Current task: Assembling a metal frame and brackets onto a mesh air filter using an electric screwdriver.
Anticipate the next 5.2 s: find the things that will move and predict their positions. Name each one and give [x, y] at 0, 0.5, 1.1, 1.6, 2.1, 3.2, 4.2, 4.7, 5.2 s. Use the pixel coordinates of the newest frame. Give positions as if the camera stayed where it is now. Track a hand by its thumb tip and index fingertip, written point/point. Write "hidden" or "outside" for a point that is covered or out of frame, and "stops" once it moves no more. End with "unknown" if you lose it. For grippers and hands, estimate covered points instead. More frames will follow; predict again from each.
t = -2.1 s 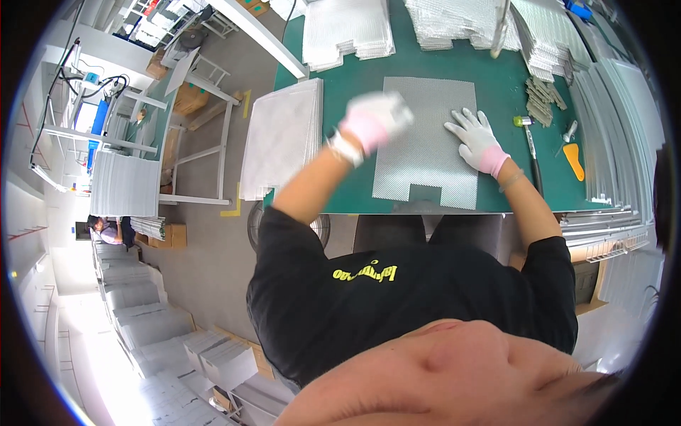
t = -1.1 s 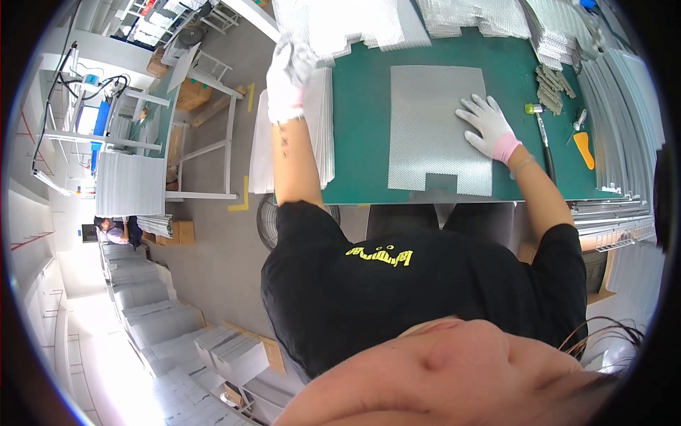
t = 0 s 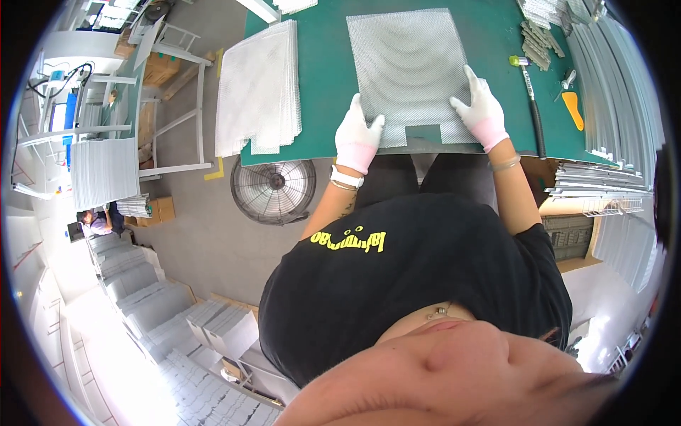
notched metal mesh sheet: hidden hidden outside outside [410, 60] [412, 76] [409, 75] [409, 75] hidden
notched metal mesh sheet: hidden hidden hidden hidden hidden hidden hidden [399, 40] [419, 70]
left hand: [383, 118]/[357, 96] [379, 116]/[354, 91] [376, 119]/[358, 88] [383, 105]/[378, 80] [380, 104]/[348, 79] [386, 109]/[353, 82] [329, 106]/[340, 88] [371, 121]/[365, 106] [385, 138]/[355, 112]

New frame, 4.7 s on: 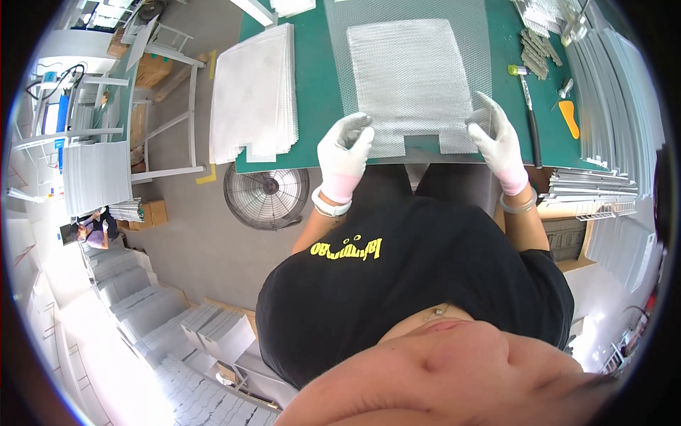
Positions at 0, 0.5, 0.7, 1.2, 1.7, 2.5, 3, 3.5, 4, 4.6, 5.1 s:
notched metal mesh sheet: [410, 59] [424, 85] [422, 86] [420, 81] [435, 82] [435, 82] hidden hidden hidden hidden hidden
notched metal mesh sheet: hidden hidden hidden hidden [563, 29] [368, 37] [410, 83] [410, 87] [410, 86] [415, 106] [415, 106]
gray plastic latch bracket: hidden hidden hidden hidden hidden hidden hidden hidden hidden [533, 80] [426, 179]
left hand: [370, 131]/[364, 116] [383, 147]/[353, 120] [383, 149]/[353, 122] [382, 147]/[352, 118] [392, 140]/[385, 111] [371, 100]/[354, 81] [392, 124]/[359, 88] [392, 128]/[364, 94] [386, 128]/[375, 90] [410, 193]/[412, 190] [399, 163]/[402, 159]
right hand: [468, 126]/[482, 88] [465, 137]/[479, 102] [462, 136]/[475, 104] [461, 136]/[469, 109] [564, 26]/[574, 21] [438, 143]/[472, 87] [460, 114]/[484, 76] [455, 118]/[467, 90] [516, 51]/[515, 44] [523, 83]/[521, 70] [434, 172]/[423, 173]

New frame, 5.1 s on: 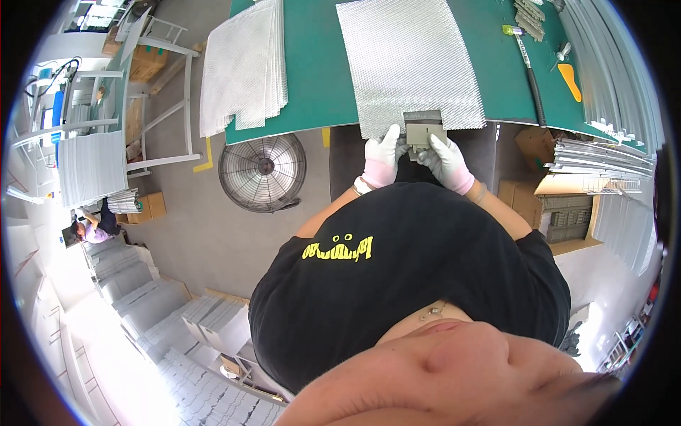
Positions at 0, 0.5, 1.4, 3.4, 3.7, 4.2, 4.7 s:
notched metal mesh sheet: [410, 62] [410, 62] [418, 66] [420, 24] stops
gray plastic latch bracket: [424, 134] [419, 132] [444, 136] [425, 62] stops
bendable aluminum frame strip: hidden hidden hidden [585, 183] [526, 163] [451, 166] [486, 144]
left hand: [394, 127]/[398, 123] [414, 132]/[419, 132] [444, 108]/[459, 80] [452, 108]/[466, 87] [480, 166]/[491, 161] [237, 104]/[275, 115] [380, 144]/[347, 115]
right hand: [432, 134]/[421, 137] [427, 131]/[421, 130] [458, 128]/[443, 128] [562, 180]/[559, 177] [464, 158]/[445, 152] [600, 193]/[597, 182] [501, 37]/[489, 38]

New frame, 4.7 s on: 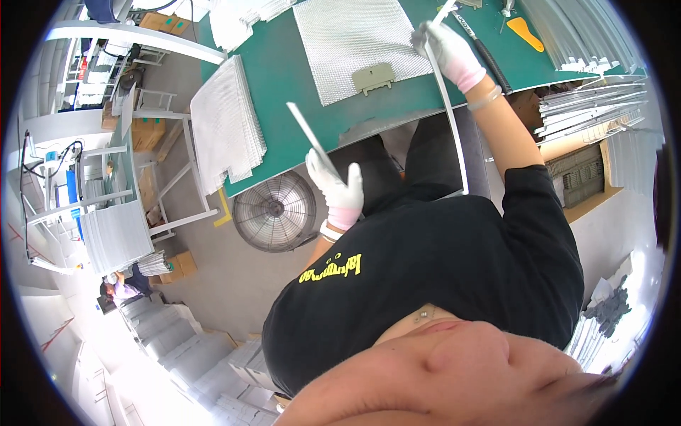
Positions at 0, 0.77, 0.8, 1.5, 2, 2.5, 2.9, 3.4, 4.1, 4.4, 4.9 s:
notched metal mesh sheet: [359, 43] [359, 43] [353, 39] [348, 41] [359, 44] [349, 36] [330, 31] [217, 5] outside outside outside
gray plastic latch bracket: [373, 77] [373, 77] [360, 80] [359, 77] [374, 86] [369, 87] [359, 107] [255, 75] [314, 36] [318, 47] [300, 56]
bendable aluminum frame strip: [455, 133] [445, 133] [445, 133] [447, 130] [461, 128] [459, 125] [463, 138] [418, 81] [420, 59] [422, 58] [416, 68]
left hand: [357, 166]/[319, 150] [401, 67]/[414, 68] [402, 66]/[414, 66] [405, 56]/[412, 51] [397, 102]/[404, 91] [314, 109]/[308, 88] [290, 133]/[266, 110] [185, 141]/[188, 137] [276, 75]/[271, 76] [267, 86]/[249, 65] [215, 70]/[223, 66]
right hand: [435, 21]/[424, 28] [438, 111]/[434, 86] [439, 110]/[435, 86] [440, 120]/[440, 92] [414, 62]/[412, 62] [426, 66]/[420, 60] [438, 76]/[423, 56] outside/[412, 10] [398, 4]/[401, 1] [413, 3]/outside outside

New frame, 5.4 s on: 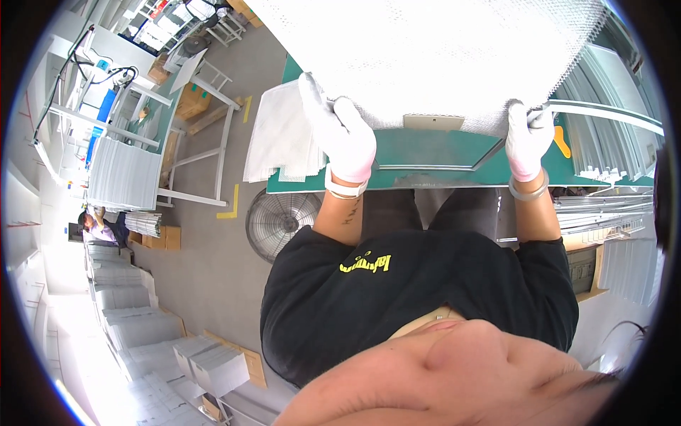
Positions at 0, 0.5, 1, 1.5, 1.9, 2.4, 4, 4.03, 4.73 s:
notched metal mesh sheet: [431, 55] [434, 59] [433, 64] [434, 73] [429, 91] [430, 122] [448, 237] [447, 237] [426, 136]
gray plastic latch bracket: [433, 122] [434, 127] [433, 127] [434, 130] [430, 154] [427, 164] [428, 172] [427, 172] hidden
bendable aluminum frame strip: [490, 153] [493, 155] [492, 156] [492, 153] [507, 130] [514, 123] [508, 198] [507, 198] [490, 126]
left hand: [334, 98]/[307, 78] [338, 110]/[324, 87] [345, 104]/[347, 99] [357, 114]/[346, 128] [377, 143]/[373, 124] [370, 140]/[366, 128] [392, 196]/[404, 182] [390, 194]/[400, 180] [362, 141]/[357, 130]
right hand: [508, 99]/[522, 117] [509, 108]/[523, 124] [505, 108]/[521, 128] [508, 109]/[513, 118] [491, 135]/[489, 118] [491, 126]/[491, 113] [539, 249]/[530, 236] [537, 250]/[529, 236] [532, 117]/[520, 106]

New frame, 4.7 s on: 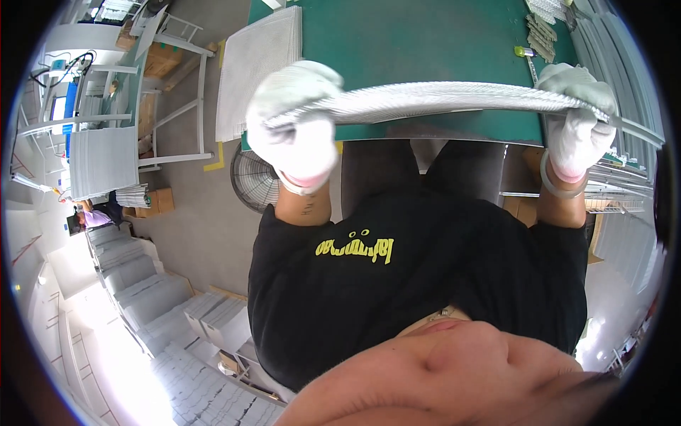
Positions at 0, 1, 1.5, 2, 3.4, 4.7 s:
notched metal mesh sheet: [442, 99] [461, 198] [466, 174] [461, 80] [427, 56] [437, 66]
gray plastic latch bracket: hidden [439, 121] [442, 116] hidden [431, 109] [423, 118]
bendable aluminum frame strip: [537, 106] [532, 164] [535, 131] [544, 98] [526, 96] [537, 106]
left hand: [345, 105]/[337, 89] [393, 145]/[408, 127] [384, 206]/[399, 182] [342, 73]/[336, 60] [330, 17]/[309, 4] [326, 16]/outside
right hand: [583, 100]/[569, 79] [553, 256]/[556, 228] [574, 195]/[565, 164] [574, 70]/[612, 39] [502, 30]/outside [405, 30]/[392, 2]

